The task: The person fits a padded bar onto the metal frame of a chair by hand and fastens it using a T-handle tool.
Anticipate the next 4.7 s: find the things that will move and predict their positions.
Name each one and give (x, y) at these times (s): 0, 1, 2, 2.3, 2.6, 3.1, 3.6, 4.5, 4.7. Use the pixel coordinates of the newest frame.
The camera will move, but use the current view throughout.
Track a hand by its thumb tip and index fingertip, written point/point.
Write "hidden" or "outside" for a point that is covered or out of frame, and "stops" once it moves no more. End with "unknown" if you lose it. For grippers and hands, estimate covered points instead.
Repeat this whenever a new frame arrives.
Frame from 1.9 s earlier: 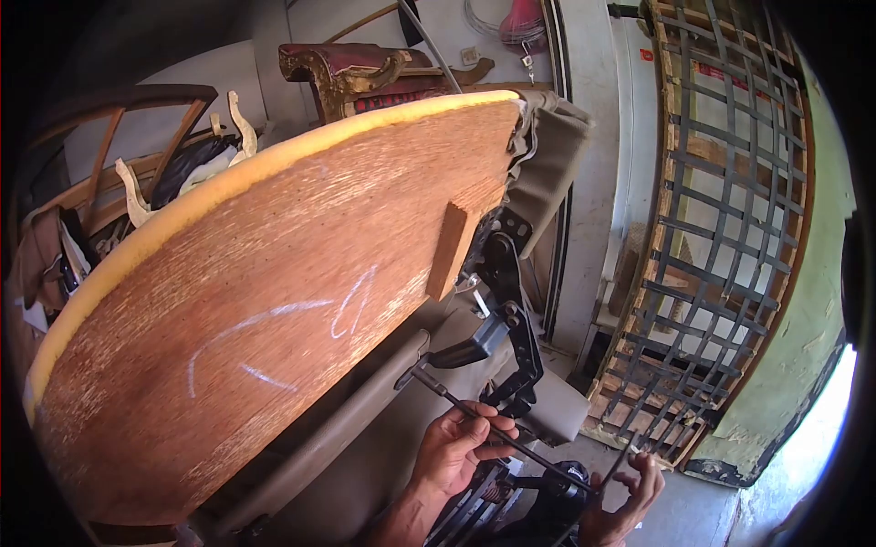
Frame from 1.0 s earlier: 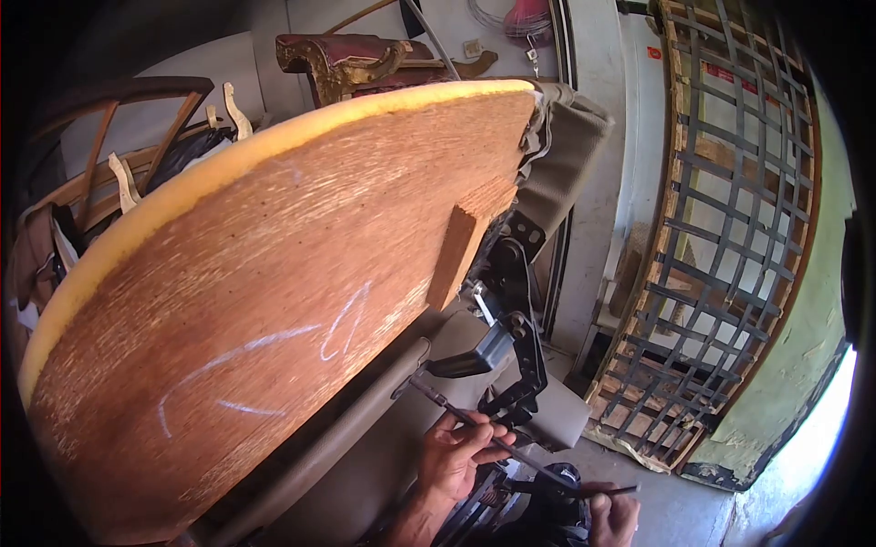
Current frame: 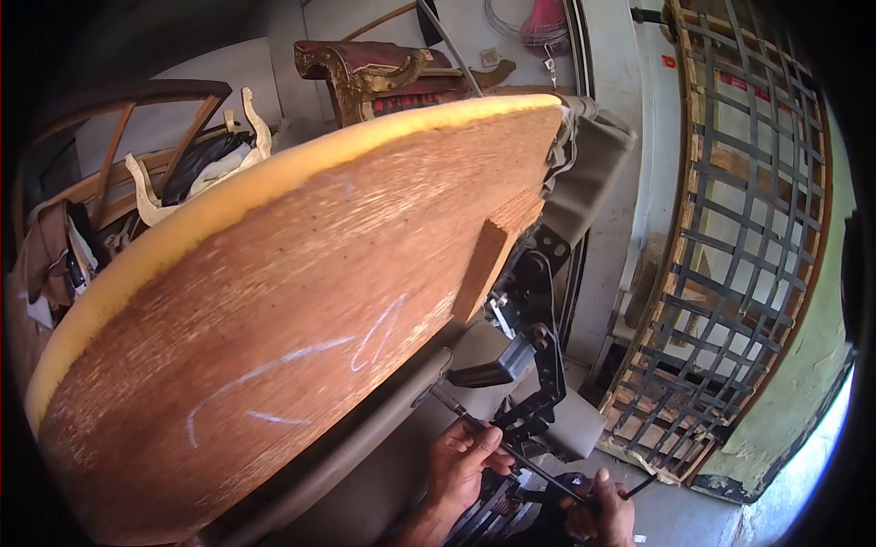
black T-handle socket wrench: (517, 455) (520, 457) (536, 458) (526, 444) (522, 454) (507, 493) (513, 464) (499, 463) (518, 452)
grey padded bar: (348, 451) (348, 451) (348, 451) (348, 451) (348, 451) (348, 451) (348, 451) (326, 470) (345, 444)
recliner chair with plywood panel and metal frame: (315, 321) (315, 321) (315, 321) (315, 321) (315, 321) (315, 321) (315, 321) (309, 403) (330, 358)
left hand: (494, 429)/(493, 426) (483, 419)/(485, 419) (474, 407)/(479, 417) (474, 396)/(476, 414) (469, 401)/(467, 415) (429, 420)/(440, 428) (438, 392)/(453, 401) (398, 418)/(385, 390) (431, 396)/(418, 373)
right hand: (598, 475)/(573, 490) (618, 487)/(585, 536) (604, 497)/(600, 483) (590, 470)/(589, 475) (585, 468)/(585, 485) (568, 512)/(561, 544) (568, 504)/(565, 502) (555, 485)/(566, 506) (578, 479)/(584, 501)

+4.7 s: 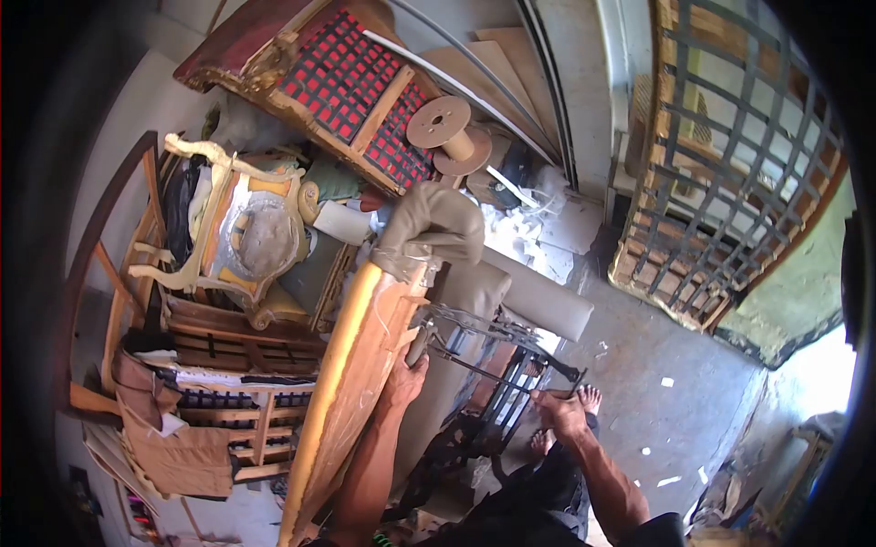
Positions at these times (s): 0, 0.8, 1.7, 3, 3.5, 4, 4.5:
right hand: (535, 395)/(542, 409) (535, 401)/(544, 395) (529, 409)/(535, 412) (532, 410)/(538, 416) (528, 414)/(535, 416) (527, 400)/(541, 414) (535, 384)/(541, 402)

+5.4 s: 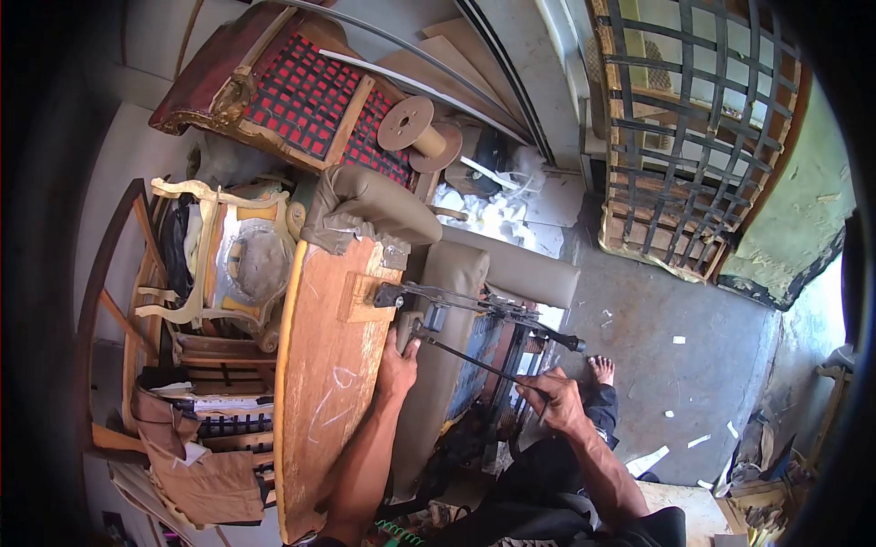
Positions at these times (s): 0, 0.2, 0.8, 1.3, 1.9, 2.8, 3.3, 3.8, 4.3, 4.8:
black T-handle socket wrench: (482, 365) (482, 358) (483, 354) (494, 352) (482, 366) (482, 360) (477, 366) (481, 367) (485, 363) (480, 354)
grey padded bar: (391, 386) (391, 378) (388, 383) (409, 379) (401, 372) (382, 378) (407, 381) (401, 381) stops
recliner chair with plywood panel and metal frame: (335, 369) (335, 367) (326, 366) (360, 363) (354, 360) (320, 366) (375, 376) (362, 384) (346, 378) (350, 366)
right hand: (523, 389)/(522, 377) (526, 377)/(524, 370) (553, 342)/(538, 365) (552, 343)/(544, 358) (523, 393)/(529, 383) (538, 359)/(534, 378) (519, 379)/(515, 396) (520, 395)/(523, 391) (534, 365)/(535, 383) (532, 357)/(536, 379)

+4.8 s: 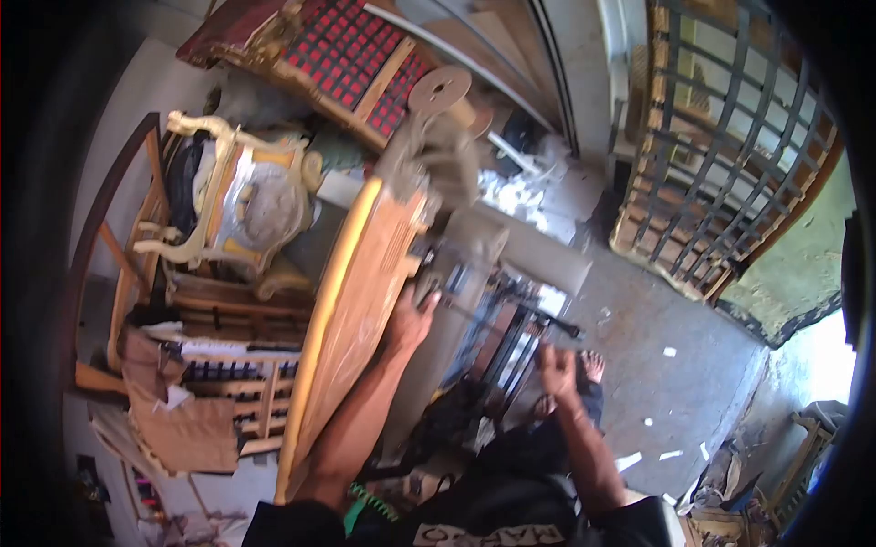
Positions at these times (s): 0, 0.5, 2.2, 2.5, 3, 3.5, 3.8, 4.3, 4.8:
black T-handle socket wrench: (490, 327) (450, 442) (458, 452) (451, 457) (453, 453) (451, 446) (448, 451) (447, 447) (449, 442)
recliner chair with plywood panel and metal frame: (356, 321) (363, 355) stops
left hand: (438, 293)/(421, 284) (404, 449)/(392, 432) (440, 449)/(441, 447) (446, 439)/(441, 442) (440, 444)/(438, 445) (433, 440)/(435, 437) (436, 435)/(438, 437) (439, 432)/(443, 431) (439, 432)/(441, 429)
right hand: (541, 338)/(540, 361) (485, 468)/(488, 469) (499, 465)/(510, 456) (499, 490)/(510, 474) (496, 479)/(507, 469) (498, 459)/(490, 468) (493, 478)/(510, 457) (486, 468)/(495, 466) (497, 458)/(490, 467)

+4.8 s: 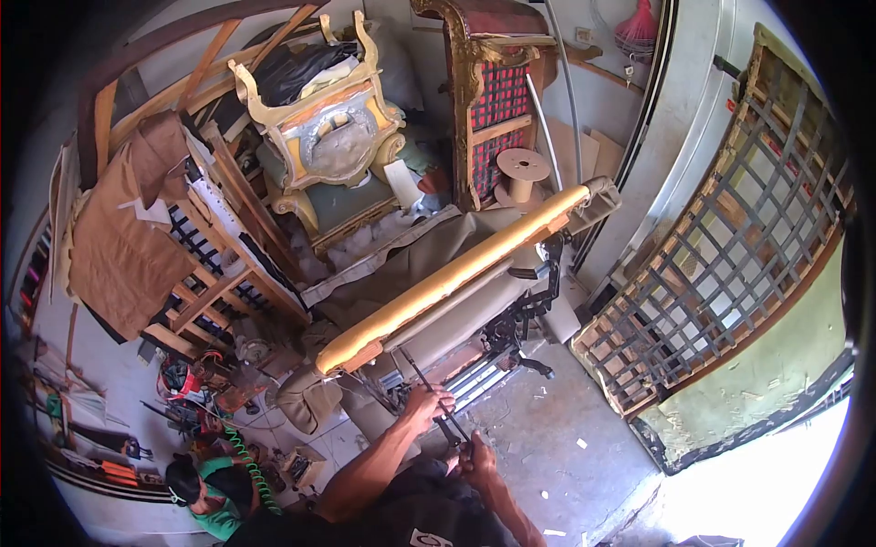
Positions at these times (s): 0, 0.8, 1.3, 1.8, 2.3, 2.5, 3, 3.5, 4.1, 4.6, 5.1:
left hand: (442, 386)/(442, 386) (438, 381)/(438, 383) (441, 382)/(439, 383) (436, 380)/(436, 382) (433, 378)/(433, 380) (435, 378)/(435, 378) (430, 376)/(431, 377) (426, 372)/(428, 375) (422, 368)/(424, 372) stops
right hand: (473, 433)/(460, 442) (476, 436)/(487, 432) (474, 423)/(461, 428) (473, 434)/(459, 445) (475, 435)/(469, 442) (473, 438)/(481, 434) (464, 443)/(474, 429) (468, 439)/(472, 436) (447, 440)/(461, 421) (471, 428)/(461, 433) (457, 441)/(461, 420)

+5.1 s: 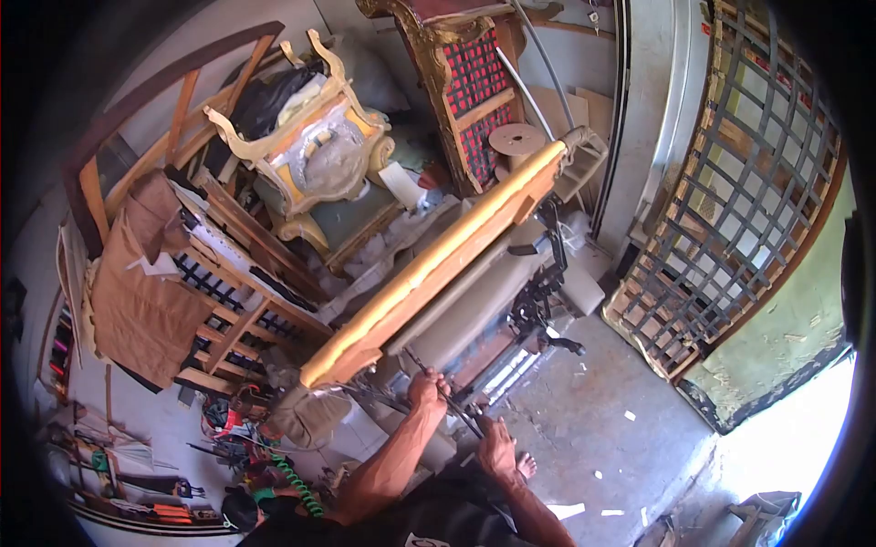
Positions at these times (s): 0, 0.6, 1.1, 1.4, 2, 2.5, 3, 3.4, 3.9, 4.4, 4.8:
left hand: (435, 367)/(434, 368) (433, 360)/(436, 363) (432, 359)/(431, 360) (432, 358)/(431, 359) (432, 362)/(435, 365) (430, 363)/(432, 362) (430, 365)/(436, 364) (421, 360)/(429, 359) (429, 362)/(435, 372) (422, 357)/(434, 361) (457, 421)/(454, 391)
right hand: (484, 437)/(485, 416) (497, 405)/(481, 416) (503, 416)/(497, 421) (476, 420)/(483, 407) (478, 424)/(477, 421) (484, 406)/(476, 418) (480, 423)/(476, 428) (466, 427)/(473, 419) (476, 420)/(469, 430) (473, 424)/(474, 424) (472, 423)/(475, 421)

